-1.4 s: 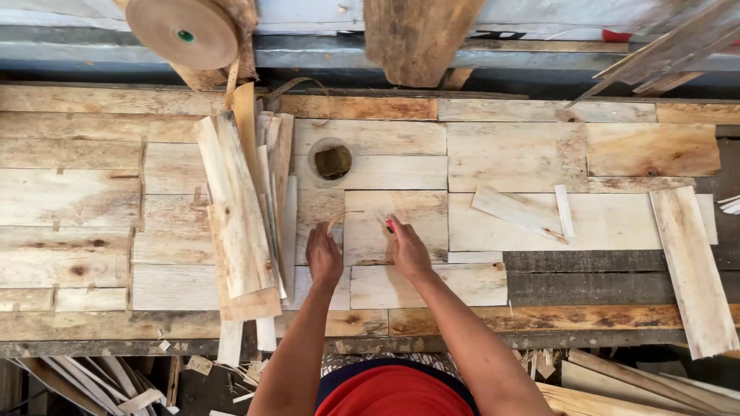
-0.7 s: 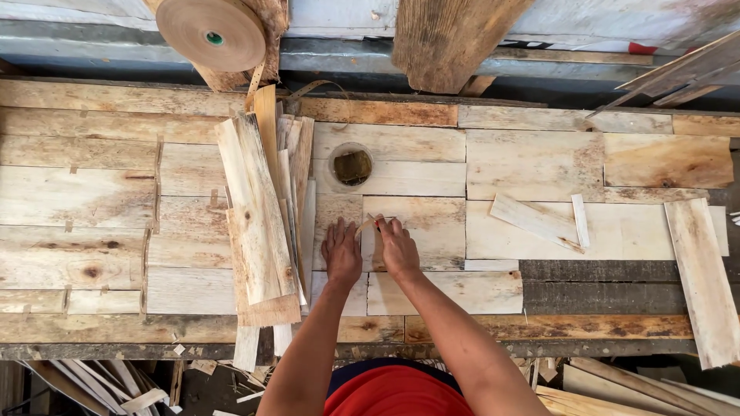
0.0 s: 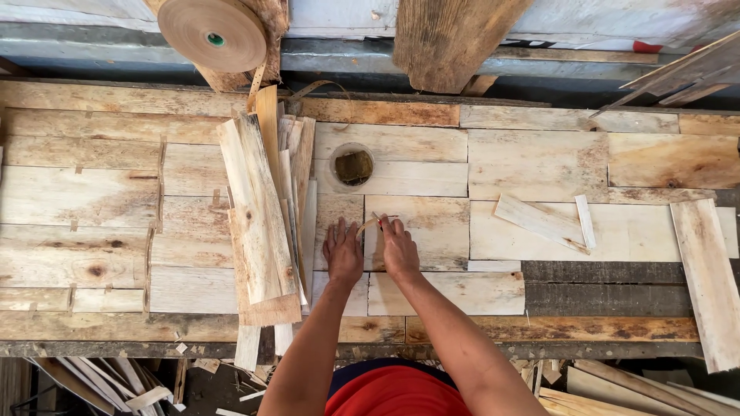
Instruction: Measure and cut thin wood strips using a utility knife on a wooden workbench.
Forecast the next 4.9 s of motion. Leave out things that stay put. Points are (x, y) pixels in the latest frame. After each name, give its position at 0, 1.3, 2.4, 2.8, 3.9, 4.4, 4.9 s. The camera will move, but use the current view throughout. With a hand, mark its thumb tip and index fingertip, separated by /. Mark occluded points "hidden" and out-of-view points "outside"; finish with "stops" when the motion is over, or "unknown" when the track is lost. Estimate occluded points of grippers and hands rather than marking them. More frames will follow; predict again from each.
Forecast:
red utility knife: (380, 225) (389, 238) (421, 217) (409, 214) (424, 223) (424, 218) hidden
strip of brown paper tape: (369, 223) (373, 223) (382, 227) (378, 225) (382, 226) (407, 234) (380, 181)
left hand: (356, 238)/(354, 223) (355, 237)/(355, 223) (364, 240)/(368, 229) (363, 238)/(364, 229) (372, 237)/(369, 232) (402, 235)/(413, 249) (373, 207)/(379, 215)
right hand: (394, 242)/(386, 215) (395, 252)/(392, 228) (425, 232)/(426, 208) (416, 224)/(411, 204) (420, 235)/(426, 208) (406, 224)/(398, 225) (375, 181)/(378, 187)

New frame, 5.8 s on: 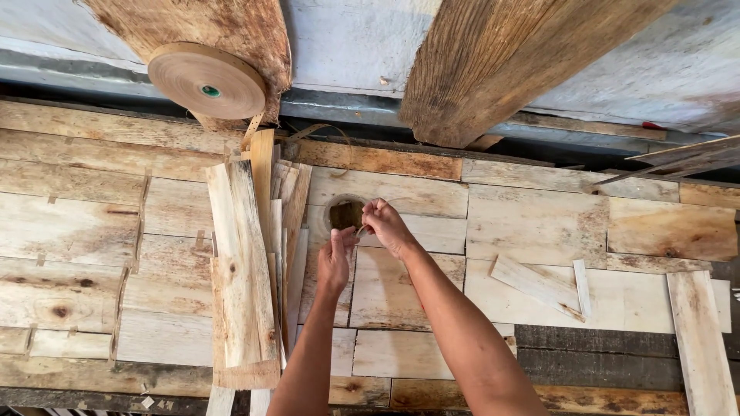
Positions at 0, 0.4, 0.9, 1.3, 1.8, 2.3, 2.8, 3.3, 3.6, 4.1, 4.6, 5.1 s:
strip of brown paper tape: (362, 229) (367, 208) (361, 216) (358, 219) (364, 249) (367, 251) (383, 255) (403, 265) (420, 269) (458, 246) (452, 233) (446, 228)
left hand: (337, 230)/(352, 229) (360, 229)/(361, 233) (357, 232)/(356, 246) (360, 238)/(356, 251) (362, 267)/(364, 272) (369, 277)/(368, 283) (379, 282)/(379, 287) (394, 293)/(394, 298) (413, 295)/(411, 301) (452, 278)/(449, 281) (440, 204)/(437, 181) (438, 199)/(432, 176)
right hand: (362, 211)/(364, 213) (362, 219)/(364, 201) (354, 226)/(376, 209) (355, 227)/(376, 211) (355, 225)/(376, 214) (364, 217)/(382, 215) (385, 227)/(385, 236) (411, 237)/(410, 238) (428, 240)/(431, 240) (467, 217)/(466, 221) (461, 190)/(462, 191) (453, 179)/(455, 180)

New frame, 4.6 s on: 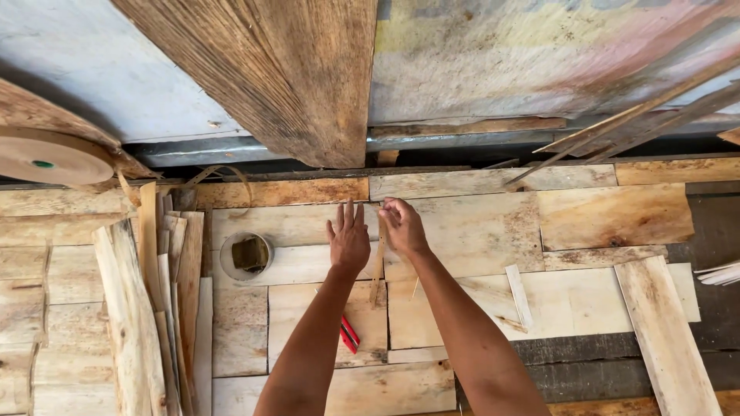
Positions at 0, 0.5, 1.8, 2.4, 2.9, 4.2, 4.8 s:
strip of brown paper tape: (379, 257) (375, 251) (377, 238) stops
right hand: (381, 210)/(385, 210) (375, 199)/(379, 199) (378, 184)/(380, 190) (391, 193)/(390, 200) stops

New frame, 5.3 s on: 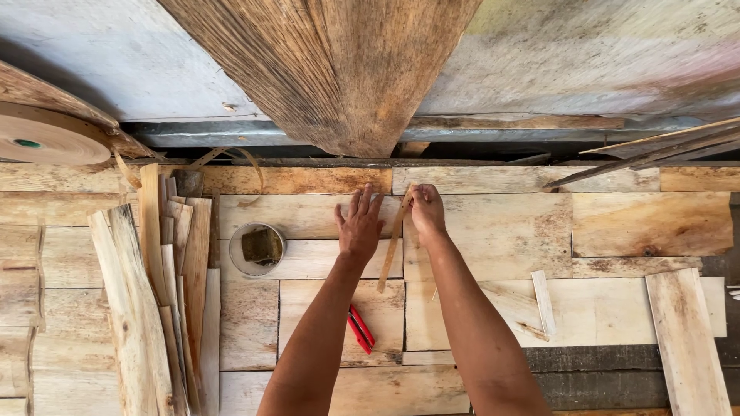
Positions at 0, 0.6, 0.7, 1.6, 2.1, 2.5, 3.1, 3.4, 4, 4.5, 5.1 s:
strip of brown paper tape: (393, 240) (408, 237) (412, 234) (399, 230) stops
right hand: (414, 187)/(410, 192) (415, 186)/(413, 191) (411, 186)/(409, 191) (393, 175)/(393, 179) (392, 173)/(395, 180) (390, 171)/(398, 182) (388, 169)/(401, 180) (387, 170)/(403, 183) (396, 166)/(404, 183) (393, 182)/(406, 184) (396, 176)/(409, 181)

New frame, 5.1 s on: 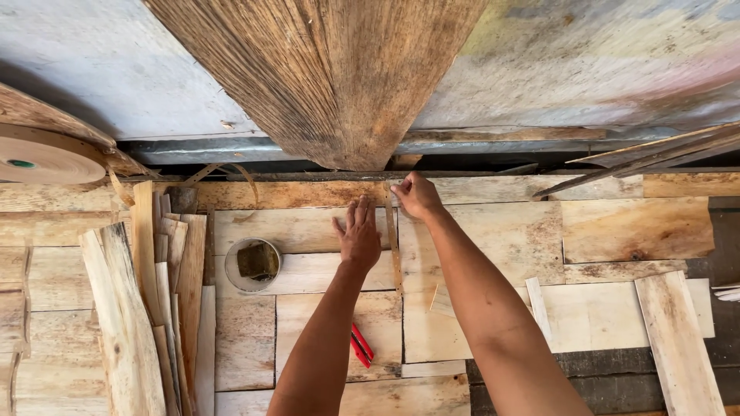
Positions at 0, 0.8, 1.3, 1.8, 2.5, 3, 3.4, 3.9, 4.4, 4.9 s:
left hand: (377, 232)/(369, 198) (374, 231)/(376, 227) (377, 228)/(378, 226) (378, 229)/(377, 222) (381, 233)/(378, 216) (382, 234)/(377, 210) (379, 234)/(375, 211) (379, 234)/(374, 202) (380, 232)/(378, 208) (379, 232)/(378, 209)
right hand: (392, 186)/(405, 191) (405, 227)/(408, 224) (398, 256)/(406, 249) (389, 259)/(397, 257) (399, 192)/(404, 191) (391, 183)/(403, 188) (387, 184)/(404, 191) (385, 193)/(404, 191) stops

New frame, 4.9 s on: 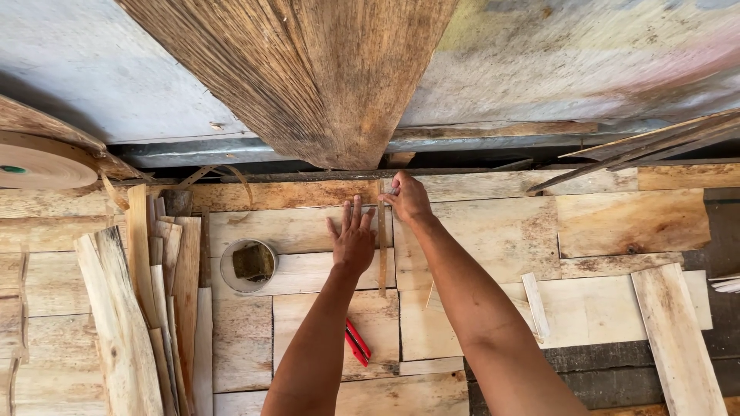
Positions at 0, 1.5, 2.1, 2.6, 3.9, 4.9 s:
strip of brown paper tape: (382, 240) (381, 238) (381, 234) (381, 229) (368, 231) (364, 231)
left hand: (373, 232)/(372, 209) (373, 230)/(371, 207) (383, 235)/(371, 245) (385, 241)/(379, 247) (366, 221)/(362, 222) (363, 219)/(346, 201)
right hand: (376, 197)/(395, 189) (377, 215)/(390, 185) (374, 216)/(389, 186) (375, 214)/(390, 175) (377, 202)/(396, 196) (373, 192)/(396, 192)

